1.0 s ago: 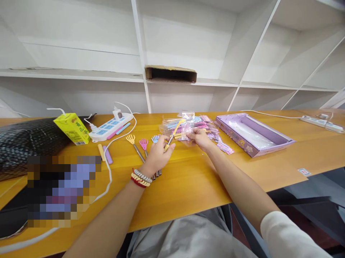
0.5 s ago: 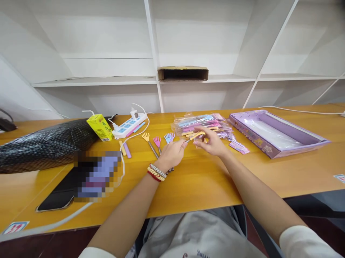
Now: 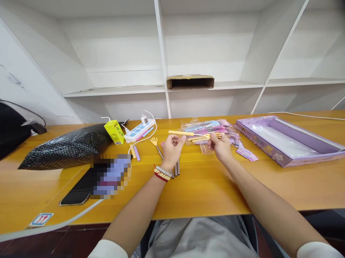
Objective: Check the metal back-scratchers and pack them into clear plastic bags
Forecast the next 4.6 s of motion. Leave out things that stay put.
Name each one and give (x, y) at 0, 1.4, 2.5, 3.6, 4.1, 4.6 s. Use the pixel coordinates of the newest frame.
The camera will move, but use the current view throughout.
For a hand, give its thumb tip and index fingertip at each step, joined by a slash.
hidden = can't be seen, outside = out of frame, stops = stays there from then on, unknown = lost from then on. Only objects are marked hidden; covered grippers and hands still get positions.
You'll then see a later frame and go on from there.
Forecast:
yellow telescopic back-scratcher: (196, 135) (185, 126) (185, 139) (183, 129) stops
left hand: (184, 138)/(180, 139) (139, 127)/(134, 127) (188, 139)/(184, 138) (137, 129)/(130, 128) (138, 129)/(119, 126) unknown
right hand: (212, 132)/(212, 140) (269, 115)/(270, 124) (202, 140)/(200, 144) (264, 121)/(263, 126) (262, 122)/(261, 125) (257, 123)/(254, 125)

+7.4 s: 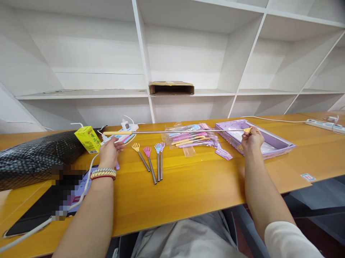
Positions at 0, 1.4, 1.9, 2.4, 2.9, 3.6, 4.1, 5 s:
yellow telescopic back-scratcher: (177, 132) (178, 142) (183, 143) (182, 137) (177, 141) (183, 148) (191, 143) (195, 136)
left hand: (116, 139)/(118, 140) (101, 145)/(97, 138) (97, 146)/(100, 141) (114, 139)/(104, 139) (104, 140)/(104, 144) (174, 150)/(175, 153) (183, 159)/(182, 159) (187, 166)/(185, 166)
right hand: (257, 124)/(251, 128) (258, 128)/(248, 125) (266, 131)/(253, 127) (261, 129)/(251, 125) (252, 128)/(249, 128) (199, 136)/(199, 139) (184, 151)/(184, 151) (191, 150)/(198, 149)

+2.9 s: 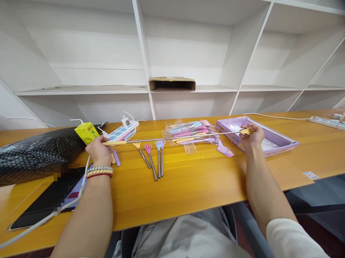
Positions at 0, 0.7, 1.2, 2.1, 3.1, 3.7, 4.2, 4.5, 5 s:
yellow telescopic back-scratcher: (178, 138) (184, 145) (192, 140) (196, 133) (194, 135) (193, 139) (187, 146) (184, 152) (185, 147)
clear plastic bag: (189, 146) (189, 146) (189, 146) (189, 146) (175, 143) (169, 139) (169, 141) (163, 136) (160, 134)
left hand: (103, 137)/(104, 140) (174, 147)/(176, 150) (184, 155)/(182, 156) (188, 162)/(186, 163) (180, 151)/(182, 151) (173, 148)/(169, 142) (171, 147)/(171, 143) (166, 142)/(163, 141) (164, 139)/(162, 141)
right hand: (254, 125)/(251, 125) (200, 133)/(200, 136) (185, 148)/(185, 148) (192, 147)/(199, 146) (188, 148)/(198, 148) (195, 139)/(193, 145) (189, 147)/(187, 150) (187, 157)/(186, 156) (187, 151)/(187, 151)

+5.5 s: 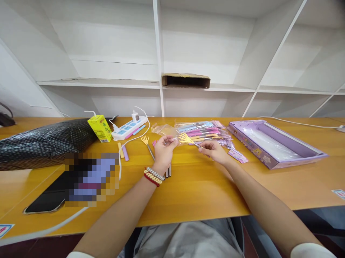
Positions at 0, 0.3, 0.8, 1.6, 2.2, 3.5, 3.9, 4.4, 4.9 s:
yellow telescopic back-scratcher: (198, 145) (196, 149) (194, 150) (194, 149) (195, 150) (175, 143) (170, 142) (172, 141) (173, 139)
left hand: (178, 141)/(172, 138) (177, 140)/(172, 138) (175, 140)/(167, 134) (170, 137)/(172, 137) (178, 139)/(179, 139) (183, 141)/(186, 142) (174, 136)/(177, 137) (179, 138)/(183, 141) (190, 149)/(193, 152)
right hand: (199, 149)/(198, 149) (198, 152)/(199, 155) (195, 152)/(198, 158) (195, 153)/(201, 158) (195, 153)/(201, 158) (192, 152)/(190, 146) (198, 155)/(196, 151) (195, 156)/(197, 150) (191, 162)/(197, 160)

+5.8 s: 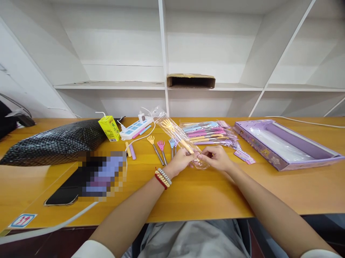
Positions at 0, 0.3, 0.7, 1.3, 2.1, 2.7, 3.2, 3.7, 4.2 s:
yellow telescopic back-scratcher: (178, 138) (182, 141) (181, 141) (182, 141) (183, 140) (183, 143) (187, 141) (188, 139) (182, 137)
clear plastic bag: (178, 138) (182, 141) (181, 141) (182, 141) (181, 136) (181, 140) (187, 141) (188, 139) (181, 135)
left hand: (201, 155)/(200, 157) (200, 155)/(197, 151) (198, 151)/(194, 151) (197, 150)/(195, 152) (198, 151)/(197, 150) (196, 150)/(192, 144) (198, 151)/(196, 146) (198, 152)/(195, 144) (191, 145)/(194, 145)
right hand: (200, 158)/(203, 159) (199, 164)/(199, 160) (198, 163)/(199, 158) (198, 164)/(198, 158) (198, 169)/(194, 148) (197, 166)/(194, 144) (197, 166)/(193, 146) (198, 165)/(194, 143) (198, 162)/(195, 140)

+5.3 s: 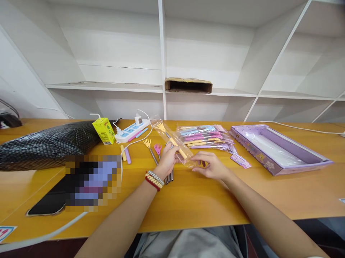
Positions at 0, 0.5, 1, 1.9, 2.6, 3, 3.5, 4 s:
yellow telescopic back-scratcher: (172, 140) (173, 139) (186, 138) (190, 138) (194, 147) (199, 146) (196, 146) (191, 141)
clear plastic bag: (172, 140) (172, 137) (184, 136) (189, 132) (195, 143) (200, 144) (198, 143) (193, 138)
left hand: (182, 148)/(180, 146) (186, 149)/(183, 145) (193, 153)/(194, 150) (196, 169)/(199, 154) (194, 163)/(189, 160) (194, 157)/(194, 158) (191, 155)/(191, 157) (184, 151)/(184, 152)
right hand: (194, 172)/(191, 161) (195, 163)/(192, 164) (194, 165)/(190, 164) (193, 164)/(196, 164) (192, 163)/(198, 172) (194, 159)/(201, 170) (200, 158)/(208, 165) unknown

